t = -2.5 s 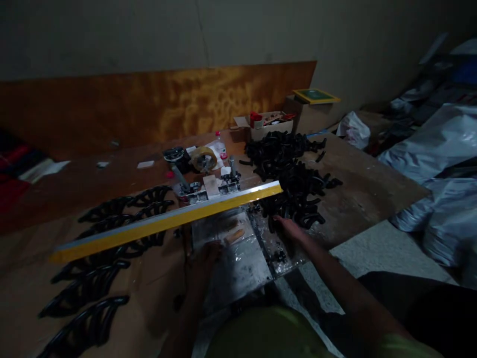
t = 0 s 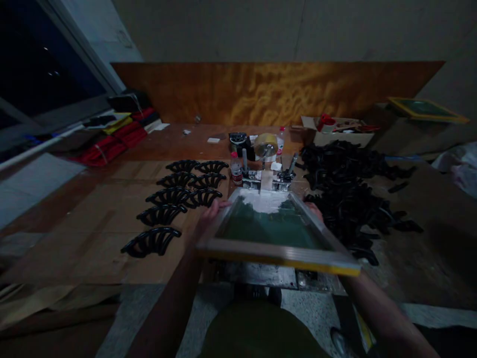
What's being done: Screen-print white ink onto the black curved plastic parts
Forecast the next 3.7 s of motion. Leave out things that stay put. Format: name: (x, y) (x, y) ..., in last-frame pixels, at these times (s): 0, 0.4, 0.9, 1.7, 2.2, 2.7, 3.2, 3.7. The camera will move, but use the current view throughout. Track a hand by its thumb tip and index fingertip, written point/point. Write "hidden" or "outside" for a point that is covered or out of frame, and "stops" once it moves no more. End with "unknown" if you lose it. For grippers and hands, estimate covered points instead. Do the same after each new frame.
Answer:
aluminium printing screen with green mesh and yellow edge: (268, 225) (261, 240) (260, 239) (265, 236) (277, 190) (272, 192) (272, 192) (268, 226)
small wooden squeegee: (267, 180) (268, 197) (264, 224) (266, 185) (266, 175) stops
black curved plastic part: hidden hidden hidden hidden (265, 219) (241, 224) (211, 230) hidden
black curved plastic part: hidden hidden hidden hidden hidden (307, 224) (279, 222) hidden
left hand: (218, 200)/(230, 206) (232, 232)/(233, 223) (231, 232)/(231, 224) (221, 220)/(228, 219) (223, 192)/(229, 191) unknown
right hand: (293, 209)/(289, 204) (269, 199)/(265, 196) (272, 227)/(266, 226) (275, 185)/(273, 172) (274, 225)/(272, 220) (298, 233)/(298, 232) (289, 230)/(283, 225) (290, 219)/(287, 216)

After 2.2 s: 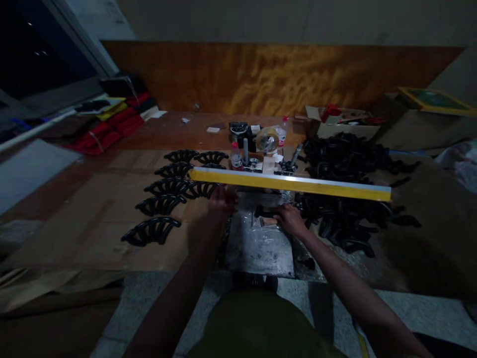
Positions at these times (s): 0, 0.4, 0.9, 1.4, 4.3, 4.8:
aluminium printing screen with green mesh and yellow edge: (279, 183) (274, 185) (274, 185) (269, 219) (288, 182) (288, 182)
black curved plastic part: (265, 212) (241, 216) (211, 221) hidden (201, 220) (201, 220)
black curved plastic part: hidden (307, 217) (279, 215) hidden hidden (208, 227)
black curved plastic part: hidden hidden hidden hidden (308, 212) (278, 210)
right hand: (273, 218)/(272, 213) (298, 225)/(297, 224) (289, 223)/(283, 217) (290, 212)/(287, 209) (315, 220)/(306, 217) (277, 212)/(275, 208)

